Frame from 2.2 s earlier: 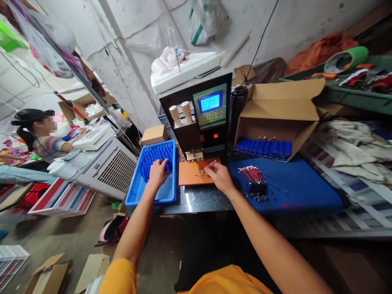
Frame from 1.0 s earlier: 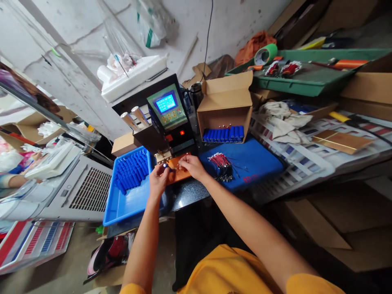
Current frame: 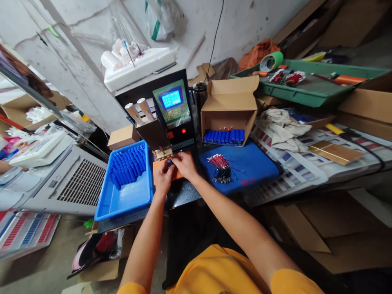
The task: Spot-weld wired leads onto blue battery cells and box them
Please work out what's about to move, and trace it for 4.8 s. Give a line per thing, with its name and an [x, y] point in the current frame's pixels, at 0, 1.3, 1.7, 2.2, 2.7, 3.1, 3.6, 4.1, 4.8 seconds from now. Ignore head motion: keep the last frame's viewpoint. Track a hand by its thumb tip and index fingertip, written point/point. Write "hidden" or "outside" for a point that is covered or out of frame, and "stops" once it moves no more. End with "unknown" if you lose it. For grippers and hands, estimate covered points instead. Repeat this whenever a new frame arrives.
red and black wire lead: [173, 159] [172, 160] [173, 164] [178, 166] [172, 170] [173, 169] [181, 166] [178, 164] [174, 162]
left hand: [173, 164]/[173, 160] [174, 165]/[173, 161] [174, 164]/[174, 162] [172, 173]/[172, 172] [172, 172]/[174, 174] [171, 174]/[172, 172] [175, 171]/[173, 163] [173, 166]/[174, 166] [173, 166]/[174, 163]
right hand: [171, 158]/[171, 159] [170, 158]/[171, 160] [173, 163]/[178, 167] [174, 159]/[180, 166] [172, 168]/[175, 169] [174, 167]/[175, 168] [180, 157]/[183, 162] [178, 157]/[183, 162] [175, 158]/[177, 163]

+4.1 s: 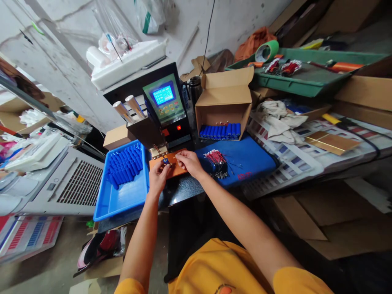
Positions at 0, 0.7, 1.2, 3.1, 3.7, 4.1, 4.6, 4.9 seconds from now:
blue battery cell: [165, 163] [165, 162] [165, 161] [166, 162] [165, 162] [173, 166] [229, 130] [231, 129]
red and black wire lead: [174, 162] [170, 160] [167, 157] [167, 158] [169, 160] [176, 168] [227, 128] [229, 125]
left hand: [169, 164]/[170, 163] [170, 163]/[170, 161] [169, 164]/[169, 159] [169, 163]/[169, 161] [169, 163]/[170, 162] [172, 169]/[170, 165] [176, 171]/[174, 168] [176, 171]/[174, 168]

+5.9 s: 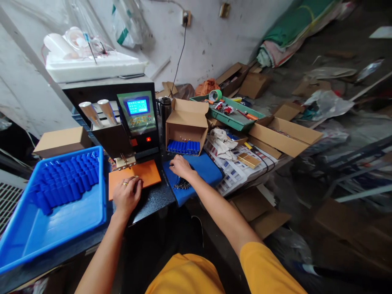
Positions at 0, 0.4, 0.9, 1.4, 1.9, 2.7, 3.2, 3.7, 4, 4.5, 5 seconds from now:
blue battery cell: hidden hidden hidden hidden hidden [75, 189] [124, 173] [128, 173] [131, 171] stops
red and black wire lead: hidden [172, 163] [173, 160] [150, 173] [135, 185] [138, 174] [144, 172] [142, 172] [138, 167] [136, 165] [134, 165]
left hand: [141, 181]/[140, 179] [140, 181]/[140, 178] [143, 181]/[144, 176] [146, 181]/[148, 182] [135, 188]/[137, 188] [79, 191]/[78, 185] [129, 173]/[125, 168] [138, 171]/[137, 171] [137, 173]/[137, 170] [137, 173]/[137, 167] [136, 173]/[136, 167]
right hand: [171, 166]/[170, 165] [172, 160]/[170, 162] [171, 153]/[172, 154] [149, 165]/[151, 166] [132, 186]/[138, 186] [135, 174]/[141, 176] [144, 167]/[147, 170] [142, 168]/[146, 170] [139, 165]/[141, 168] [135, 163]/[135, 165] [133, 164]/[133, 167]

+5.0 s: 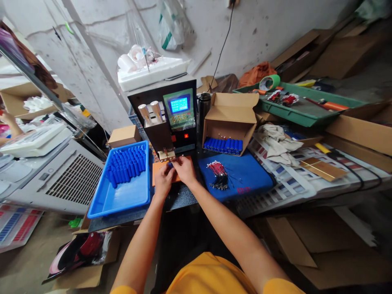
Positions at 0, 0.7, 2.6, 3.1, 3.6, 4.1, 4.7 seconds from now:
red and black wire lead: [173, 161] [173, 161] [177, 169] [174, 173] [174, 172] [179, 168] [180, 167]
left hand: [174, 168]/[174, 163] [174, 167]/[174, 163] [172, 174]/[174, 171] [174, 175]/[174, 173] [174, 174]/[171, 172] [176, 176]/[176, 166] [175, 169]/[174, 171]
right hand: [172, 160]/[172, 162] [172, 160]/[172, 162] [172, 163]/[178, 167] [172, 172]/[175, 172] [172, 172]/[175, 174] [180, 163]/[182, 168] [180, 161]/[183, 167]

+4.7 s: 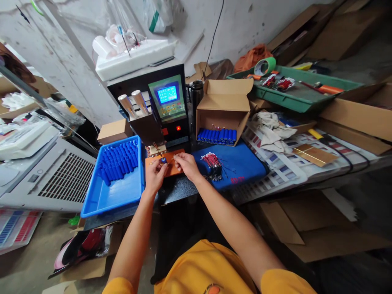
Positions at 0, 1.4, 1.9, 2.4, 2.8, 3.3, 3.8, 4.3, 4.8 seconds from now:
blue battery cell: [163, 161] [162, 161] [163, 160] [163, 160] [165, 162] [180, 163] [222, 138] [221, 134] hidden
red and black wire lead: [173, 161] [165, 157] [166, 156] [166, 156] [171, 163] [184, 165] [221, 134] [221, 130] hidden
left hand: [168, 163]/[167, 165] [165, 162]/[167, 162] [165, 163]/[167, 162] [165, 162]/[167, 162] [167, 164]/[167, 161] [177, 166]/[178, 159] [181, 173]/[183, 169] stops
right hand: [172, 155]/[176, 161] [163, 154]/[166, 159] [164, 154]/[166, 158] [164, 154]/[166, 159] [168, 162]/[169, 165] [177, 162]/[176, 166] [219, 140]/[218, 134] [219, 138]/[217, 138] [209, 154]/[207, 154]

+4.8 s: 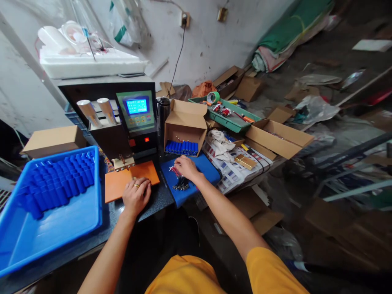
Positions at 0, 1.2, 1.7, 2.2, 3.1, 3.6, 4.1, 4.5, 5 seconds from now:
red and black wire lead: [173, 168] [182, 155] [171, 164] [146, 177] hidden hidden [151, 183] [145, 168] [132, 166]
left hand: [149, 185]/[150, 181] [148, 185]/[150, 182] [156, 184]/[155, 179] [140, 184]/[142, 184] unknown
right hand: [176, 163]/[174, 163] [181, 152]/[181, 154] [169, 153]/[170, 156] [145, 170]/[147, 172] unknown

